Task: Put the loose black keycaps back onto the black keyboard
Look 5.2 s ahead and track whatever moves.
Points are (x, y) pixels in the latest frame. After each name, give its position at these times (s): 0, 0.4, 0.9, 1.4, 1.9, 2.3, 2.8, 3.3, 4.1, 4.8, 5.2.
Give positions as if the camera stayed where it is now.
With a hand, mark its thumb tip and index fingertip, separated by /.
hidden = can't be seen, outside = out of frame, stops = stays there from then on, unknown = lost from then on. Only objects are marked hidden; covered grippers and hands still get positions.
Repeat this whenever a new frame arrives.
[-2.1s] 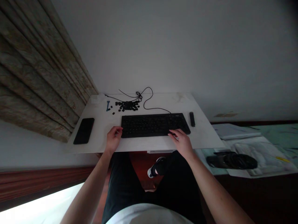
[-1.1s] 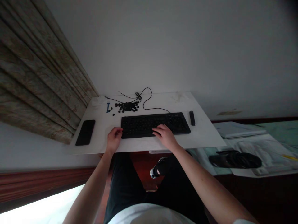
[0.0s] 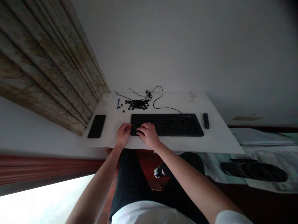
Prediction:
left hand: (129, 129)/(132, 126) (134, 129)/(135, 128) (135, 130)/(136, 129) (135, 131)/(137, 130) (136, 130)/(138, 129) (135, 131)/(137, 129) (135, 131)/(138, 130) (134, 129)/(134, 125) (131, 128)/(132, 125) (126, 120)/(127, 116) (141, 107)/(139, 102)
right hand: (137, 134)/(136, 131) (136, 132)/(135, 131) (137, 132)/(136, 130) (138, 132)/(137, 132) (142, 132)/(142, 131) (139, 130)/(139, 131) (138, 131)/(138, 131) (137, 132)/(139, 130) (143, 122)/(144, 124) (216, 119)/(213, 122) (216, 118)/(212, 123)

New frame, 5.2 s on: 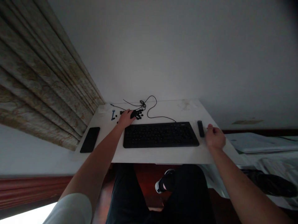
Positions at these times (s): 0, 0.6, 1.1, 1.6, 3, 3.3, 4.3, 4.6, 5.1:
black keycap: hidden hidden hidden hidden (148, 128) (158, 141) (157, 139) stops
left hand: (134, 118)/(133, 112) (132, 118)/(133, 116) (137, 116)/(137, 112) (140, 112)/(142, 111) (146, 127)/(144, 125) (156, 140)/(153, 138) (149, 145)/(153, 141) (152, 145)/(154, 142) (153, 144)/(155, 141)
right hand: (209, 126)/(207, 131) (209, 126)/(207, 131) (208, 126)/(206, 130) (207, 125)/(206, 131) (212, 125)/(208, 128) (160, 145)/(158, 140) (157, 142)/(156, 141) stops

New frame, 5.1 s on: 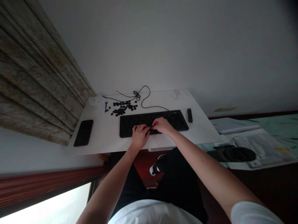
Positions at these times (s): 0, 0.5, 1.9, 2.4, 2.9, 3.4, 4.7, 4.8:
left hand: (149, 132)/(150, 129) (150, 131)/(150, 129) (149, 132)/(151, 128) (150, 133)/(153, 130) (120, 110)/(113, 106) (123, 109)/(121, 107) (121, 114)/(126, 111) (120, 114)/(126, 112)
right hand: (152, 129)/(152, 128) (152, 128)/(152, 129) (175, 109)/(176, 113) (200, 115)/(198, 118) (199, 114)/(196, 118) stops

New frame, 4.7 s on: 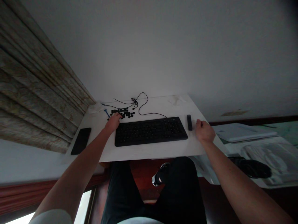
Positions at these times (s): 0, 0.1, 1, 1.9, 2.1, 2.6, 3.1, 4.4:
black keycap: hidden hidden hidden (139, 133) (142, 137) (150, 143) (162, 140) (153, 133)
left hand: (117, 121)/(123, 119) (117, 122)/(123, 119) (115, 122)/(115, 121) (138, 132)/(137, 134) (140, 135)/(139, 137) (147, 144)/(151, 142) (141, 138)/(145, 135) (144, 139)/(148, 135)
right hand: (198, 121)/(197, 126) (198, 121)/(197, 126) (198, 121)/(197, 126) (153, 133)/(153, 127) (143, 139)/(141, 131) (149, 144)/(150, 143) (161, 140)/(164, 141) (154, 135)/(153, 134)

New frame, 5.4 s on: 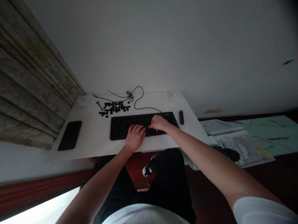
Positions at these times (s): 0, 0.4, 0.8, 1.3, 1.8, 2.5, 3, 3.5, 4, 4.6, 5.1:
black keycap: hidden hidden hidden hidden hidden hidden (111, 104) (137, 126) (143, 133) (148, 134) (151, 130)
left hand: (145, 134)/(147, 129) (143, 133)/(145, 127) (141, 134)/(144, 130) (141, 133)/(143, 130) (120, 118)/(119, 112) (113, 111)/(114, 108) (112, 107)/(111, 104) (135, 127)/(135, 124) (140, 134)/(142, 132) (146, 138)/(146, 136) (116, 128)/(117, 124)
right hand: (149, 129)/(152, 130) (148, 127)/(151, 128) (181, 114)/(181, 118) (187, 119)/(185, 123) (186, 119)/(184, 123) (186, 118)/(184, 123) (186, 118)/(184, 123) (168, 121)/(167, 123) (145, 138)/(142, 129) (149, 137)/(148, 133) (150, 131)/(150, 129)

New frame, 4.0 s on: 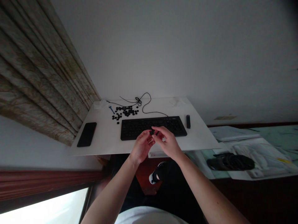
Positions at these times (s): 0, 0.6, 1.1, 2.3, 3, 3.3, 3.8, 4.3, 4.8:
black keycap: (152, 132) (156, 135) (159, 131) (133, 123) (133, 124) hidden hidden hidden hidden
left hand: (149, 133)/(151, 132) (154, 138)/(154, 137) (127, 129)/(127, 125) (127, 129)/(125, 122) (128, 131)/(126, 123) (127, 130)/(126, 124) (122, 125)/(123, 122) (121, 117)/(120, 113) (128, 113)/(128, 112)
right hand: (154, 136)/(151, 129) (157, 137)/(156, 134) (158, 132)/(158, 131) (132, 125)/(133, 123) (132, 126)/(134, 122) (144, 113)/(146, 116) (198, 120)/(195, 122) (194, 119)/(193, 123) (194, 119)/(192, 123)

